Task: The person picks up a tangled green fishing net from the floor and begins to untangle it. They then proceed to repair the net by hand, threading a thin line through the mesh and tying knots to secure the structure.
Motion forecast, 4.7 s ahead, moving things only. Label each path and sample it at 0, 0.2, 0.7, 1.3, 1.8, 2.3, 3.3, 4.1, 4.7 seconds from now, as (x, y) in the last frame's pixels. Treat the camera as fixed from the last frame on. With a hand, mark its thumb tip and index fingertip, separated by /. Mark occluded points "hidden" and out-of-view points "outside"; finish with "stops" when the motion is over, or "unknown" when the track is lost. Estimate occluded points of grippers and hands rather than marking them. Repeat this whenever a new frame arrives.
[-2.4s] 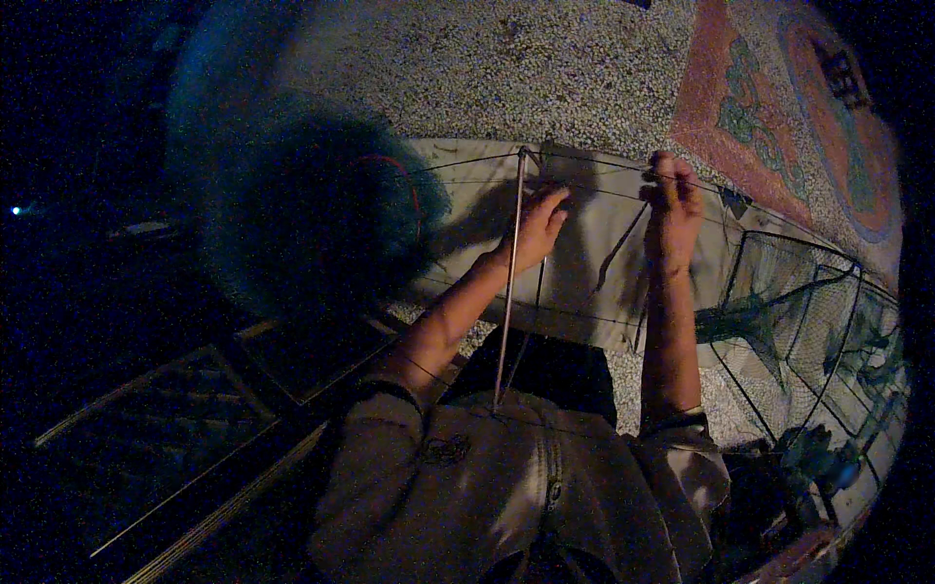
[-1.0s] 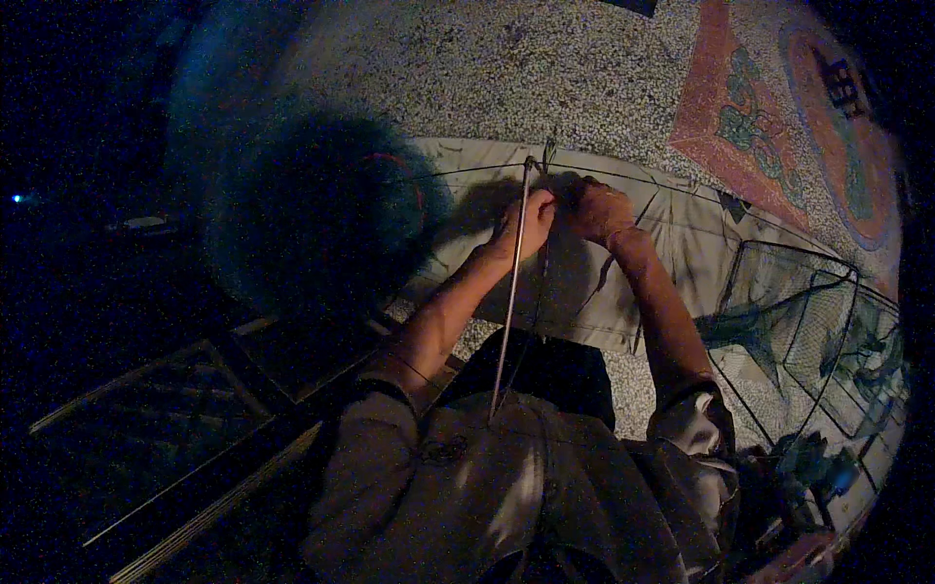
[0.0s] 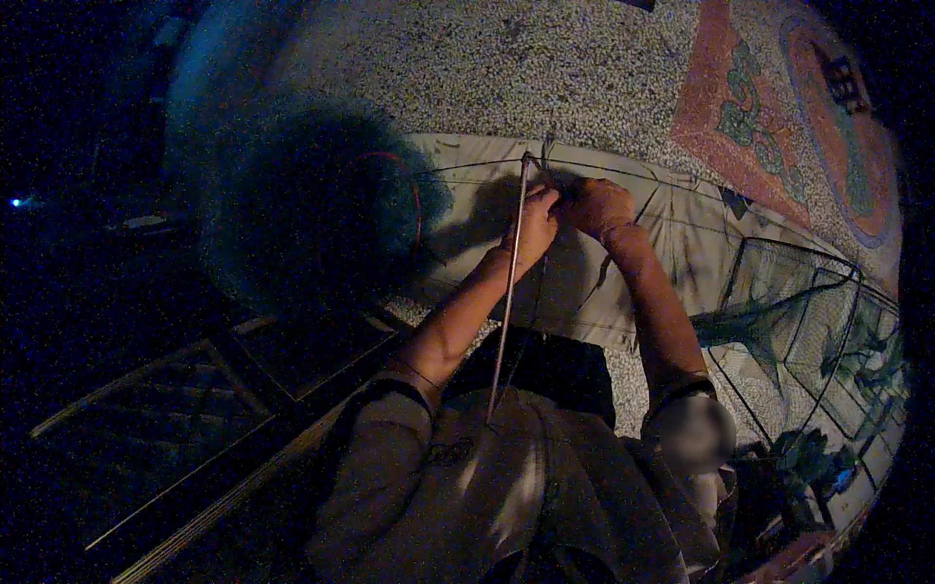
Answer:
green mesh fishing net trap: (754, 324) (754, 324) (754, 324) (754, 324) (754, 324) (754, 324) (741, 313) (744, 393) (744, 358)
thin dark twine: (561, 200) (560, 202) (568, 203) (483, 179) hidden hidden hidden hidden hidden
left hand: (557, 213)/(559, 195) (554, 214)/(557, 198) (560, 216)/(559, 200) (416, 189)/(411, 186) (420, 270)/(419, 261) (408, 360)/(406, 333) (644, 263)/(631, 248) (639, 287)/(635, 271) (614, 270)/(605, 261)
right hand: (565, 209)/(581, 199) (562, 210)/(579, 202) (568, 211)/(581, 204) (572, 191)/(582, 183) (592, 206)/(600, 190) (673, 376)/(679, 368) (685, 323)/(666, 312) (623, 329)/(612, 302) (624, 312)/(618, 281)

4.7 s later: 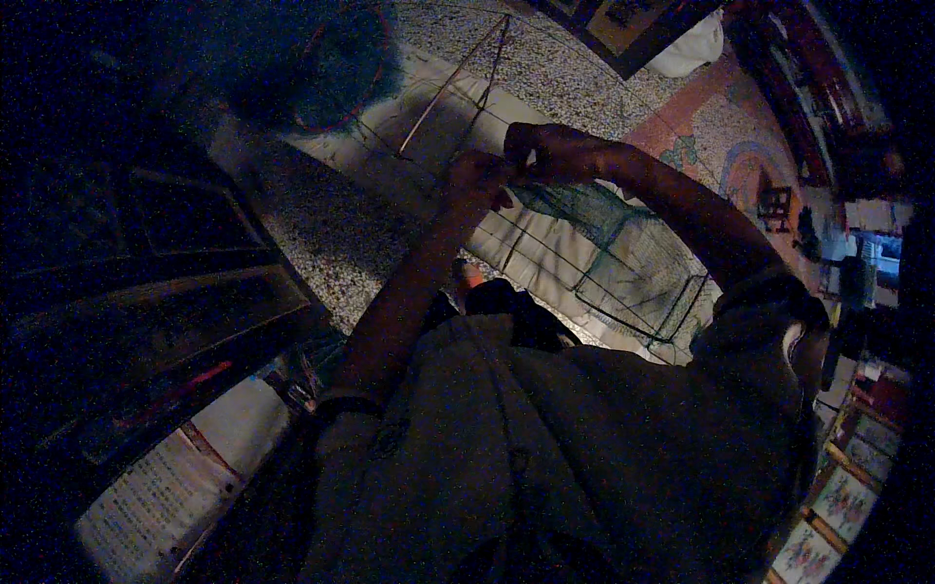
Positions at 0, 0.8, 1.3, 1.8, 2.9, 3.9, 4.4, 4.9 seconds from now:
green mesh fishing net trap: (611, 225) (595, 198) (597, 193) (602, 193) (608, 193) (599, 204) stops
left hand: (511, 169)/(504, 168) (535, 164)/(531, 147) (531, 161)/(525, 149) (507, 165)/(515, 158) (534, 164)/(538, 150) (524, 178)/(530, 170) (529, 174)/(533, 156) (531, 174)/(529, 164)
right hand: (514, 178)/(515, 161) (545, 137)/(547, 126) (525, 143)/(531, 121) (534, 152)/(545, 141) (534, 137)/(539, 128) (545, 145)/(534, 140) (541, 146)/(545, 140) (524, 147)/(532, 135)

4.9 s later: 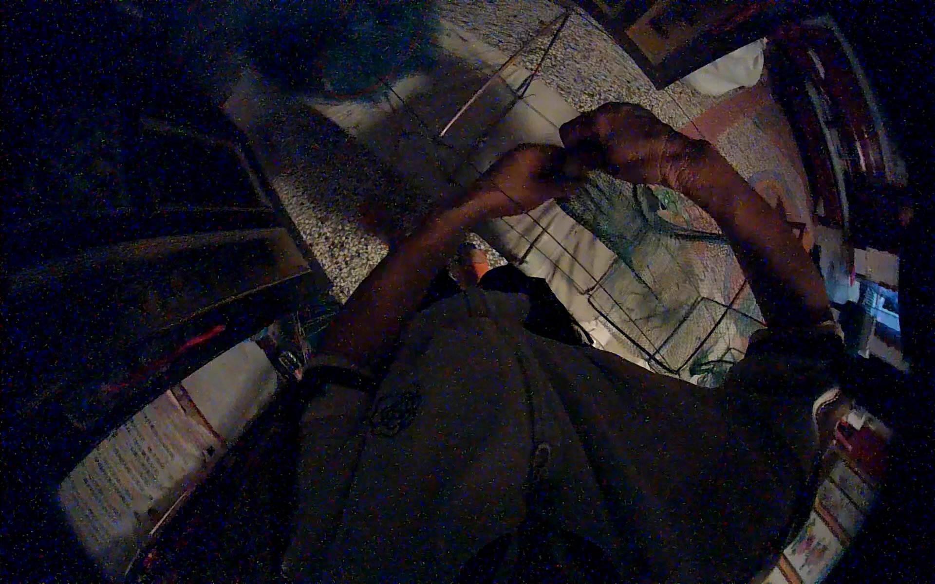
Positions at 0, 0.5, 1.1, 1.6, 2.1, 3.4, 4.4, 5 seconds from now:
green mesh fishing net trap: (638, 231) (633, 230) (633, 231) (634, 225) (641, 226) (645, 216) (632, 209) (638, 210)
left hand: (571, 187)/(570, 175) (553, 192)/(562, 194) (571, 184)/(578, 182) (565, 183)/(570, 166) (562, 181)/(569, 162) (580, 162)/(578, 153) (569, 153)/(574, 158) (575, 155)/(577, 150)
right hand: (573, 163)/(580, 150) (617, 162)/(615, 148) (580, 182)/(554, 146) (593, 157)/(592, 149) (574, 163)/(572, 153) (613, 145)/(612, 133) (602, 147)/(604, 135) (608, 141)/(609, 129)

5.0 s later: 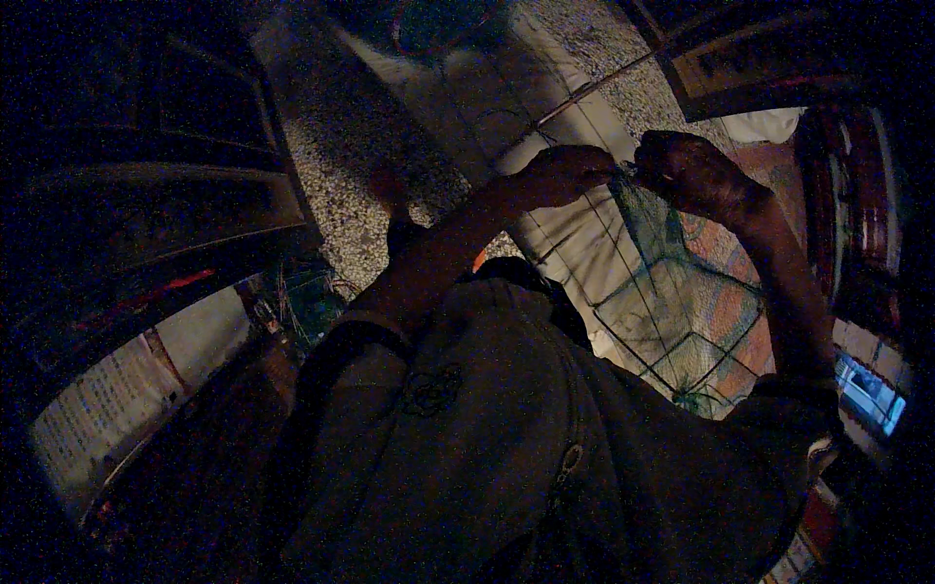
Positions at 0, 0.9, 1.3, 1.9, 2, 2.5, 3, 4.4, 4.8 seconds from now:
green mesh fishing net trap: (660, 250) (660, 255) (664, 260) (650, 283) (652, 289) (659, 266) (653, 274) stops
thin dark twine: (624, 168) hidden hidden hidden hidden (561, 161) (644, 197) (630, 202) (624, 202)
left hand: (608, 180)/(610, 173) (626, 198)/(625, 182) (632, 193)/(618, 187) (622, 195)/(615, 191) (619, 195)/(613, 191) (607, 187)/(601, 177) (613, 192)/(612, 183) (617, 202)/(614, 193) (613, 202)/(610, 190)
right hand: (647, 181)/(651, 169) (640, 191)/(636, 181) (639, 182)/(635, 171) (528, 137)/(529, 121) (519, 140)/(521, 127) (779, 263)/(769, 244) (674, 248)/(679, 240) (644, 217)/(656, 196) (637, 219)/(646, 198)

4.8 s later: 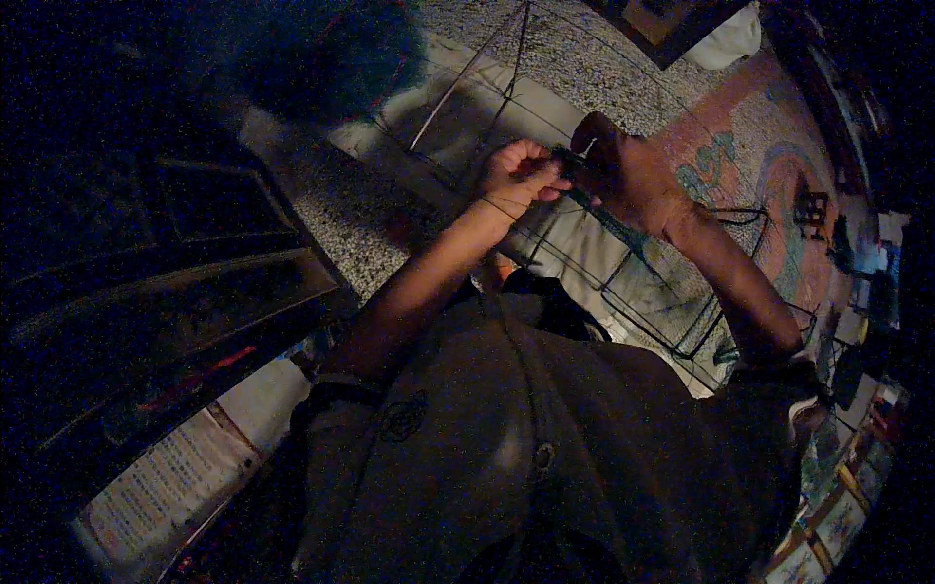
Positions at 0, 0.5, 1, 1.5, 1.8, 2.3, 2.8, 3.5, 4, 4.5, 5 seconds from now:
green mesh fishing net trap: (631, 237) (633, 237) (634, 236) (630, 226) (643, 219) (646, 220) (646, 222) (645, 221) (644, 222) (643, 230) (639, 242)
thin dark twine: (567, 164) (568, 170) (563, 174) (527, 128) (532, 103) (536, 98) (546, 112) (552, 137) (540, 142) (544, 141) (527, 147)
left hand: (559, 168)/(553, 158) (564, 174)/(556, 171) (562, 178)/(553, 176) (507, 130)/(507, 125) (535, 139)/(531, 125) (559, 144)/(558, 127) (562, 143)/(560, 132) (553, 146)/(553, 125) (546, 150)/(545, 125) (531, 149)/(536, 129) (520, 145)/(523, 128)
right hand: (582, 175)/(586, 149) (586, 183)/(585, 151) (577, 177)/(576, 164) (555, 142)/(547, 125) (513, 44)/(517, 40) (495, 33)/(492, 26) outside (547, 128)/(560, 127) (556, 140)/(546, 144) (556, 148)/(557, 160) (532, 173)/(541, 166)

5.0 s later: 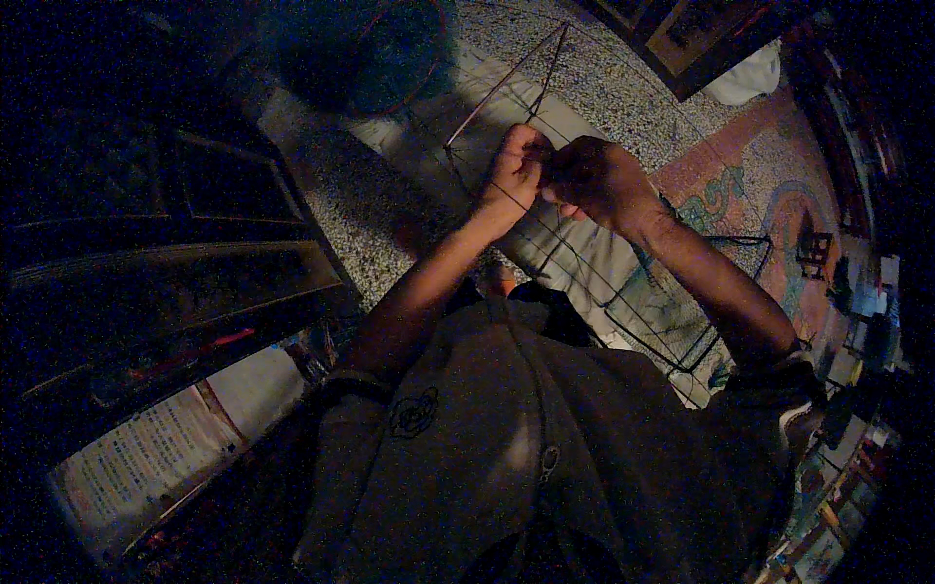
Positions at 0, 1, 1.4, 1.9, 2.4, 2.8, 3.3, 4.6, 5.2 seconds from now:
green mesh fishing net trap: (649, 263) (652, 233) (651, 230) (656, 244) (653, 242) stops
thin dark twine: (548, 164) (578, 143) (624, 161) (633, 158) (600, 150) (580, 158) (580, 162) (579, 162) (581, 155)
left hand: (541, 161)/(545, 144) (560, 145)/(560, 143) (560, 153)/(560, 143) (583, 185)/(557, 170) (563, 160)/(569, 166) (563, 164)/(565, 164) (564, 169)/(566, 166) (577, 172)/(573, 165) (574, 168)/(573, 166)
right hand: (552, 190)/(561, 184) (607, 134)/(617, 125) (717, 164)/(720, 162) (803, 121)/(797, 110) (653, 120)/(645, 118) (607, 163)/(604, 154) (595, 165)/(599, 151) (584, 116)/(571, 130) (606, 30)/(568, 23)

